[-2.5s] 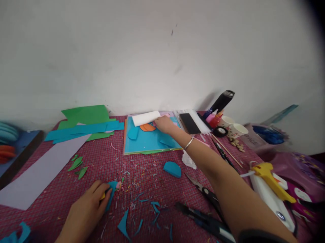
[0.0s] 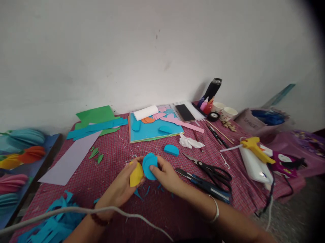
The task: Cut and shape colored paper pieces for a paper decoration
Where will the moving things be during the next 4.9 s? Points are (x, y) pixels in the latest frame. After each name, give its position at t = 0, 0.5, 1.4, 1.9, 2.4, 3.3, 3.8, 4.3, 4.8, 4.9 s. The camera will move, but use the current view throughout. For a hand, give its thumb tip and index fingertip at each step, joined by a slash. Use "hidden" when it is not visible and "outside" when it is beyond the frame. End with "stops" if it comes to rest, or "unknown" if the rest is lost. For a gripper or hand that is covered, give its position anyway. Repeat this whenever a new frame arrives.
yellow paper half-circle: (136, 175) (144, 175) (139, 147) (137, 136) (142, 135) (129, 134) (120, 133) (120, 137) stops
stack of blue paper half-circles: (150, 166) (150, 162) (129, 136) hidden hidden (151, 124) (150, 132) (135, 138) stops
left hand: (141, 162)/(145, 160) (141, 159)/(147, 158) (115, 129)/(127, 125) (123, 128)/(130, 126) (139, 132)/(137, 132) (127, 129)/(125, 129) (125, 128)/(122, 123) (131, 130)/(134, 129) (124, 130)/(135, 128) (124, 131)/(135, 129)
right hand: (149, 167)/(150, 168) (151, 167)/(147, 163) (149, 120)/(149, 118) (136, 140)/(136, 139) (140, 129)/(142, 133) (149, 123)/(152, 127) (148, 131)/(152, 134) (147, 121)/(147, 120) (144, 123)/(145, 121) (144, 122)/(145, 121)

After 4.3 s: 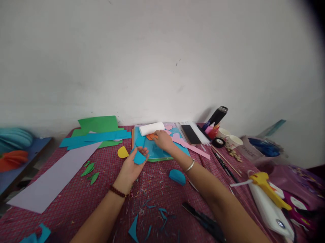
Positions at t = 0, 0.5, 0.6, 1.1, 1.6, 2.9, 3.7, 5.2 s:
orange paper half-circles: (151, 137) (148, 137) (147, 137) (145, 147) (142, 160) (146, 169) (143, 179) (151, 176)
stack of pink paper half-circles: (165, 133) (165, 133) (165, 133) (165, 133) (161, 134) (151, 160) (143, 165) (144, 158)
lavender paper half-circles: (176, 136) (176, 136) (176, 136) (176, 136) (176, 136) (176, 136) (176, 136) (156, 158)
left hand: (137, 148)/(140, 147) (129, 147)/(141, 147) (130, 148)/(141, 147) (138, 148)/(144, 150) (143, 153)/(146, 151) (153, 157)/(150, 152) (149, 155)/(151, 152) (156, 158)/(151, 163)
right hand: (153, 139)/(154, 138) (149, 139)/(151, 137) (149, 138)/(150, 137) (145, 155)/(143, 153) (161, 141)/(160, 137) (149, 154)/(147, 148) (164, 146)/(163, 140) (161, 156)/(158, 154)

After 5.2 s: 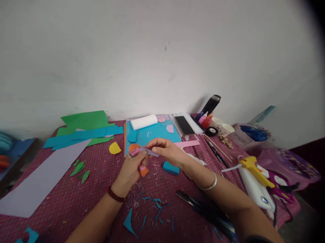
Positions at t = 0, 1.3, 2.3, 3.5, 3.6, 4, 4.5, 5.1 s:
orange paper half-circles: (143, 170) (142, 173) (146, 170) (146, 171) (146, 171) (144, 173) (142, 172) (149, 206)
lavender paper half-circles: (149, 152) (148, 152) (145, 160) (143, 161) (143, 161) (142, 161) (139, 162) (145, 171)
single pink paper half-circle: (161, 119) (161, 119) (161, 119) (161, 119) (161, 119) (161, 119) (163, 116) (164, 176)
left hand: (148, 152)/(143, 157) (127, 142)/(139, 144) (145, 147)/(147, 145) (146, 156)/(145, 150) (146, 156)/(145, 150) (145, 153)/(146, 151) (143, 152)/(143, 150) (164, 175)/(151, 180)
right hand: (152, 150)/(148, 148) (153, 151)/(155, 152) (170, 129)/(168, 130) (165, 131)/(165, 131) (165, 130)/(165, 127) (163, 123)/(163, 117) (165, 115)/(164, 119) (166, 163)/(170, 169)

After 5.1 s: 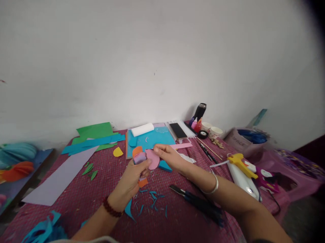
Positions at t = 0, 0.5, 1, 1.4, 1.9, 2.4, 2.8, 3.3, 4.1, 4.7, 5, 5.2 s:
orange paper half-circles: (142, 182) (142, 222) outside outside outside (92, 181) (153, 215) (163, 222) hidden hidden hidden hidden
lavender paper half-circles: (140, 159) (137, 182) outside outside outside (137, 241) (144, 238) (151, 232) (153, 242) (148, 242) (149, 241) outside
single pink paper half-circle: (152, 159) (151, 180) (183, 205) (162, 214) (145, 208) (109, 168) stops
left hand: (153, 161)/(144, 166) (152, 181)/(147, 189) outside outside (148, 241)/outside (103, 161)/(102, 169) (151, 212)/(154, 230) (150, 242)/(150, 225) outside/(152, 218) outside/(147, 216) outside/(149, 236) outside
right hand: (153, 150)/(158, 157) (156, 173)/(157, 180) (182, 242)/outside (165, 235)/(168, 241) (154, 228)/(154, 225) (143, 191)/(144, 194) (151, 233)/(149, 208) (154, 235)/(159, 232) outside (157, 242)/(147, 229) (157, 241)/(147, 235) (156, 239)/(152, 240)

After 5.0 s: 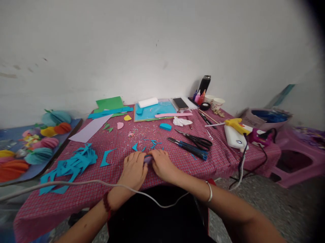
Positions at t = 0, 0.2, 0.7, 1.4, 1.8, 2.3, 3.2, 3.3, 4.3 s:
lavender paper half-circles: (148, 159) (147, 159) (142, 141) (147, 164) (147, 150) (145, 150) (146, 173) (146, 173) (147, 168)
left hand: (145, 163)/(148, 158) (147, 159)/(146, 162) (144, 141)/(144, 140) (147, 167)/(143, 170) (147, 155)/(149, 153) (149, 155)/(150, 150) (140, 173)/(144, 162) (140, 173)/(144, 159) (139, 171)/(143, 166)
right hand: (154, 160)/(147, 157) (152, 157)/(150, 157) (145, 136)/(148, 139) (152, 166)/(153, 166) (147, 153)/(150, 153) (145, 156)/(146, 151) (159, 171)/(154, 158) (158, 171)/(153, 158) (150, 183)/(153, 159)

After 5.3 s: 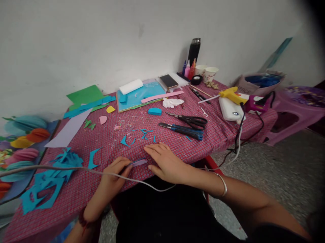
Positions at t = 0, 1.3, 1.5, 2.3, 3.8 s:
stack of blue paper half-circles: hidden (121, 188) (122, 189) (126, 175) (127, 178)
left hand: (131, 167)/(134, 166) (113, 189)/(121, 190) (113, 193)/(121, 192) (108, 173)/(113, 167) (125, 180)/(129, 179)
right hand: (150, 168)/(142, 149) (128, 185)/(121, 193) (127, 186)/(120, 191) (126, 179)/(138, 176) (136, 177)/(133, 177)

